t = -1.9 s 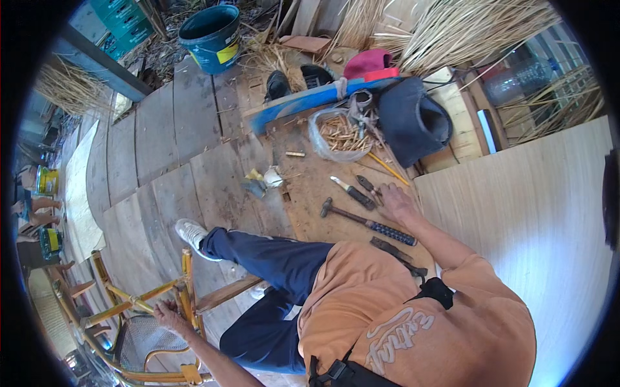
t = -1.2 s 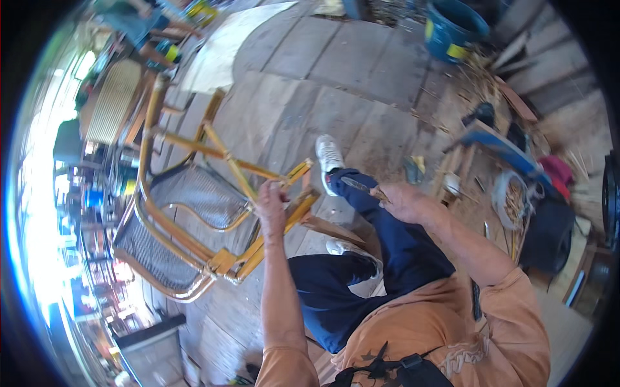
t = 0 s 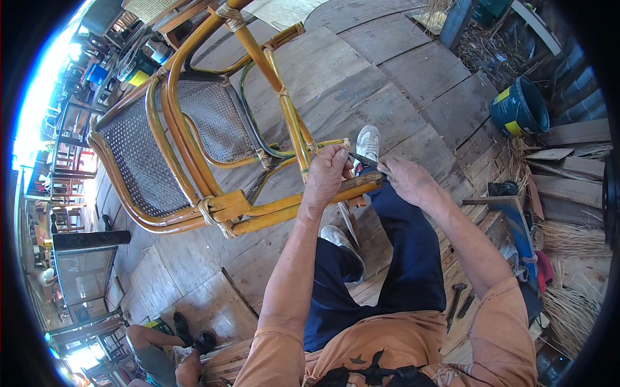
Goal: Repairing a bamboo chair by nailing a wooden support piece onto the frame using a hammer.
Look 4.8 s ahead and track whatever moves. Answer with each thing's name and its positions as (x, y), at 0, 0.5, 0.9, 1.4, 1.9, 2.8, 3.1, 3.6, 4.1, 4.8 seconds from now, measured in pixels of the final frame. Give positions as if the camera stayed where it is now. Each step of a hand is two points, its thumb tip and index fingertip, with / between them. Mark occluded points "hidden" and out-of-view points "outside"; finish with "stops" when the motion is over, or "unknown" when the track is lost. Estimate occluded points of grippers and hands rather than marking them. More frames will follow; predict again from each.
pliers with yellowish handles: (374, 164) (373, 165) (382, 136) (361, 137) (340, 131) (488, 258) (492, 267) (489, 285) (482, 262) (491, 236)
left hand: (344, 151)/(349, 152) (345, 149)/(348, 153) (338, 145)/(345, 150) (340, 147)/(344, 152) (346, 151)/(350, 155) (328, 146)/(342, 152) (329, 145)/(340, 151) (335, 148)/(339, 148) (334, 149)/(338, 149) (344, 154)/(346, 152)
right hand: (389, 173)/(388, 168) (387, 172)/(390, 169) (386, 158)/(389, 151) (370, 156)/(377, 151) (346, 146)/(355, 143) (482, 271)/(486, 263) (488, 282)/(494, 274) (485, 284)/(488, 283) (473, 278)/(481, 272) (473, 253)/(480, 244)

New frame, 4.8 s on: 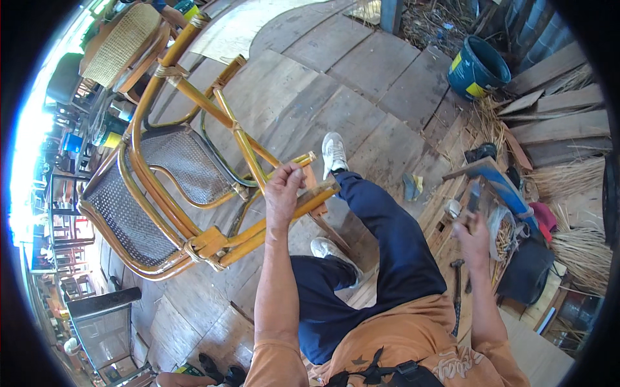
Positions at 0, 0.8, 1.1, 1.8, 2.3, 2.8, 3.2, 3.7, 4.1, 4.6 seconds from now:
pliers with yellowish handles: (472, 205) (316, 173) (316, 179) (314, 181) (317, 183) (282, 157) (280, 161) (284, 153) (383, 165) (483, 285)
left hand: (298, 171)/(300, 168) (300, 167)/(306, 171) (300, 167)/(306, 172) (301, 167)/(308, 174) (302, 167)/(309, 173) (303, 168)/(309, 170) (306, 169)/(311, 171) (307, 173)/(310, 174) (287, 170)/(294, 172) (285, 171)/(284, 166)
right hand: (456, 227)/(462, 216) (345, 180)/(350, 174) (350, 180)/(356, 177) (347, 177)/(353, 174) (349, 187)/(356, 178) (313, 165)/(318, 158) (306, 163)/(316, 163) (307, 161)/(315, 160) (378, 184)/(380, 177) (475, 299)/(478, 294)

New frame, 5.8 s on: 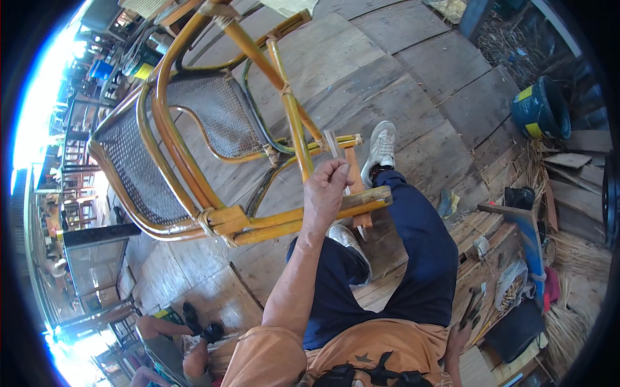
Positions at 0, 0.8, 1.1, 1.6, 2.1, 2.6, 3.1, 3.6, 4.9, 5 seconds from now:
wooden support board: (337, 160) (337, 160) (341, 162) (359, 255) (348, 238) (348, 235) (349, 236) (355, 237) (348, 242) (349, 245)
left hand: (344, 167)/(347, 165) (332, 177)/(336, 175) (338, 177)/(341, 172) (354, 171)/(355, 172) (352, 185)/(354, 184) (349, 186)/(351, 184) (353, 190)/(356, 184) (357, 196)/(356, 191) (354, 190)/(354, 185) (353, 188)/(353, 183)
right hand: (458, 323)/(463, 320) (365, 207)/(374, 204) (350, 212)/(356, 206) (371, 255)/(361, 254) (362, 242)/(350, 240) (362, 241)/(350, 245) (361, 241)/(355, 243) (368, 241)/(363, 245) (349, 250)/(354, 239) (357, 257)/(359, 246)

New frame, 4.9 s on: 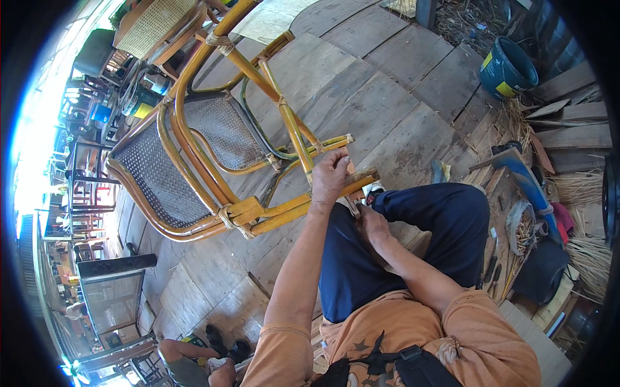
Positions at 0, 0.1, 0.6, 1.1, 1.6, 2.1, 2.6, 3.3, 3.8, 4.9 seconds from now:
hammer with dark wrapped handle: hidden hidden hidden hidden hidden hidden hidden (477, 295) (514, 223) (396, 170)
left hand: (347, 158)/(346, 156) (346, 158)/(345, 155) (335, 151)/(336, 150) (329, 177)/(330, 174) (337, 176)/(335, 176) (339, 177)/(339, 178) (337, 177)/(337, 180) (335, 177)/(336, 178) (338, 177)/(339, 181) (341, 178)/(340, 180)
right hand: (357, 221)/(359, 211) (365, 225)/(364, 215) (356, 182)/(357, 183) (359, 184)/(357, 183) (357, 194)/(356, 181) (357, 185)/(356, 183) (414, 157)/(413, 147) (479, 270)/(485, 264) (513, 215)/(509, 204) (405, 181)/(411, 174)

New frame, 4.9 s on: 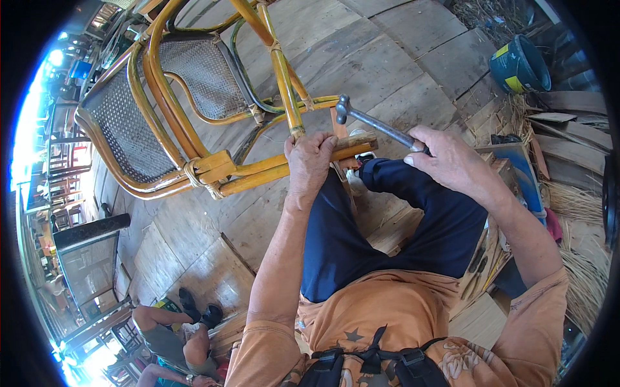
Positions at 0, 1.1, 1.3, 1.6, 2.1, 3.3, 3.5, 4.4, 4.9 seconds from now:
hammer with dark wrapped handle: (402, 137) (394, 132) (394, 131) (396, 99) (383, 116) (387, 127) (387, 142) (393, 96) (391, 147)
left hand: (334, 138)/(332, 140) (333, 143)/(332, 144) (333, 156)/(329, 136) (328, 166)/(326, 139) stops
right hand: (414, 152)/(420, 146) (402, 139)/(412, 145) (405, 138)/(413, 145) (405, 109)/(415, 123) (399, 130)/(408, 130) (401, 142)/(408, 136) (399, 141)/(406, 136) (402, 124)/(412, 128) (399, 156)/(407, 151)

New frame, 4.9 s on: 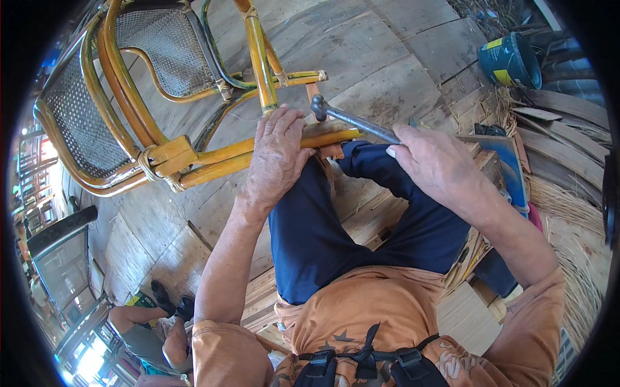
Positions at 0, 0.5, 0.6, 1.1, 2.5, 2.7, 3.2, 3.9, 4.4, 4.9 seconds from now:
pliers with yellowish handles: hidden hidden hidden (460, 264) (460, 264) (464, 244) (454, 257) (459, 257) (459, 257) hidden
hammer with dark wrapped handle: (387, 135) (375, 228) (356, 269) (347, 281) (363, 271) stops
black-handled knife: hidden hidden hidden (477, 253) (437, 243) (437, 248) (437, 248) (406, 250) (412, 250) hidden
left hand: (307, 152)/(304, 121) (300, 149)/(303, 116) (295, 145)/(301, 113) (306, 144)/(311, 118) (288, 119)/(288, 100) (286, 113)/(284, 101) (284, 113)/(283, 102) (280, 110)/(279, 96) (290, 116)/(290, 103) (294, 115)/(296, 106)
right hand: (396, 146)/(405, 141) (391, 239)/(389, 239) (367, 271)/(367, 267) (352, 268)/(358, 256) (439, 252)/(443, 251) (463, 240)/(464, 240) (449, 265)/(454, 264) (418, 270)/(425, 266) (437, 267)/(438, 266) (482, 190)/(485, 185)

